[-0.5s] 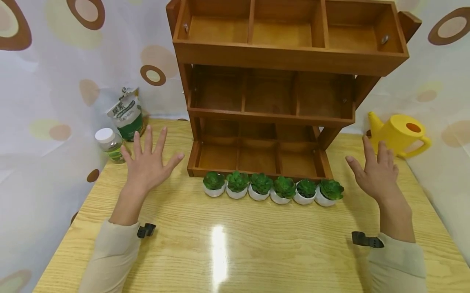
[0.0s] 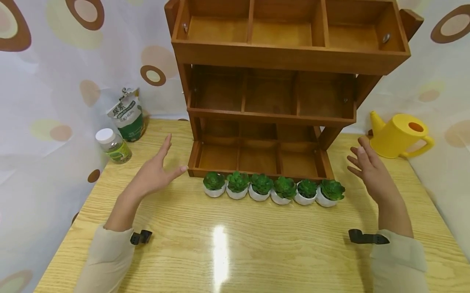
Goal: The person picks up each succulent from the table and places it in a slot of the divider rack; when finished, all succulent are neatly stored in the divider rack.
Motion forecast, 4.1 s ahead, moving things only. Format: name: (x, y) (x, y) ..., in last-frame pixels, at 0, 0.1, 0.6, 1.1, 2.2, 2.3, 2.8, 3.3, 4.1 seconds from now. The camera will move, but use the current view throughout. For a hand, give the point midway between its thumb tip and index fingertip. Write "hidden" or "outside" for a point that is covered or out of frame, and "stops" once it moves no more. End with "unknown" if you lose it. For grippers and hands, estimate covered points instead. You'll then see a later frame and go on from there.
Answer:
succulent in white pot: (214, 185) (214, 185) (214, 185) (214, 185) (215, 186) (215, 187) (214, 184) (208, 164) (218, 151)
left hand: (186, 150) (190, 154) (202, 167) (211, 178) (220, 183) (220, 182) (218, 179) (212, 161) (223, 148)
right hand: (359, 143) (354, 145) (334, 150) (331, 153) (329, 157) stops

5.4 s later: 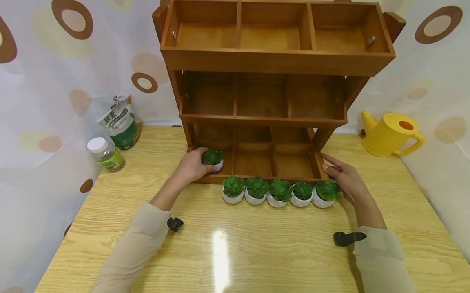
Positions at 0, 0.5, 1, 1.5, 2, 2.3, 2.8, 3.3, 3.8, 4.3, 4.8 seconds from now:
succulent in white pot: (234, 190) (234, 190) (234, 190) (234, 190) (234, 190) (234, 190) (234, 191) (233, 194) (234, 195) (233, 181) (242, 164)
left hand: (218, 157) (217, 156) (220, 175) (226, 186) (232, 186) (235, 186) (236, 187) (238, 191) (238, 191) (237, 177) (245, 162)

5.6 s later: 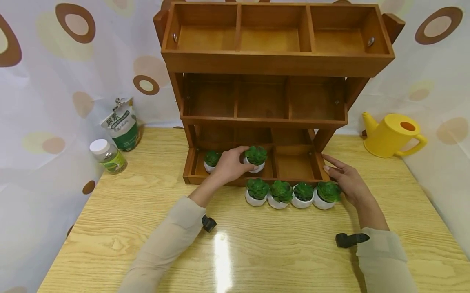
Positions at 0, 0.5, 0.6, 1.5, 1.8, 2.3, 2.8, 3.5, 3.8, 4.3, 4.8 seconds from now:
left hand: (258, 156) (265, 156) (266, 156) (262, 158) (263, 157) (263, 154) (256, 163) (250, 187) (250, 191) (255, 189) (260, 190)

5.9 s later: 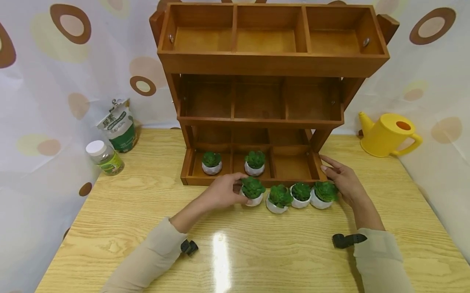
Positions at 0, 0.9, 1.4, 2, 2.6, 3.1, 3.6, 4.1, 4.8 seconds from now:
succulent in white pot: (253, 191) (273, 171) (283, 166) (294, 163) (301, 163) (304, 167) (302, 166) stops
left hand: (256, 189) (275, 169) (285, 163) (296, 160) (302, 160) (305, 164) (303, 162) (298, 162) (276, 182)

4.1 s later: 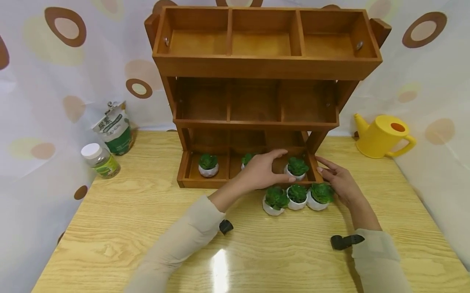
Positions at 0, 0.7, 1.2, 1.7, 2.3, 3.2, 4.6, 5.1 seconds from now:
succulent in white pot: (275, 200) (275, 200) (275, 200) (276, 201) (276, 200) (275, 198) (235, 141) (211, 106)
left hand: (294, 163) (272, 184) (273, 194) (280, 194) (283, 196) (279, 195) (240, 140) (217, 108)

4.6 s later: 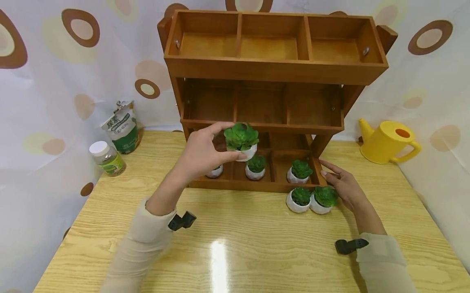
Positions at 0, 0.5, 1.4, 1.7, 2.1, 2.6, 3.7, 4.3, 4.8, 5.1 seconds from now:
succulent in white pot: (242, 142) (218, 107) (211, 98) (210, 102) (209, 106) stops
left hand: (246, 141) (224, 109) (219, 101) (218, 104) (218, 106) (216, 106) (285, 193) (296, 197) (301, 195) (303, 196)

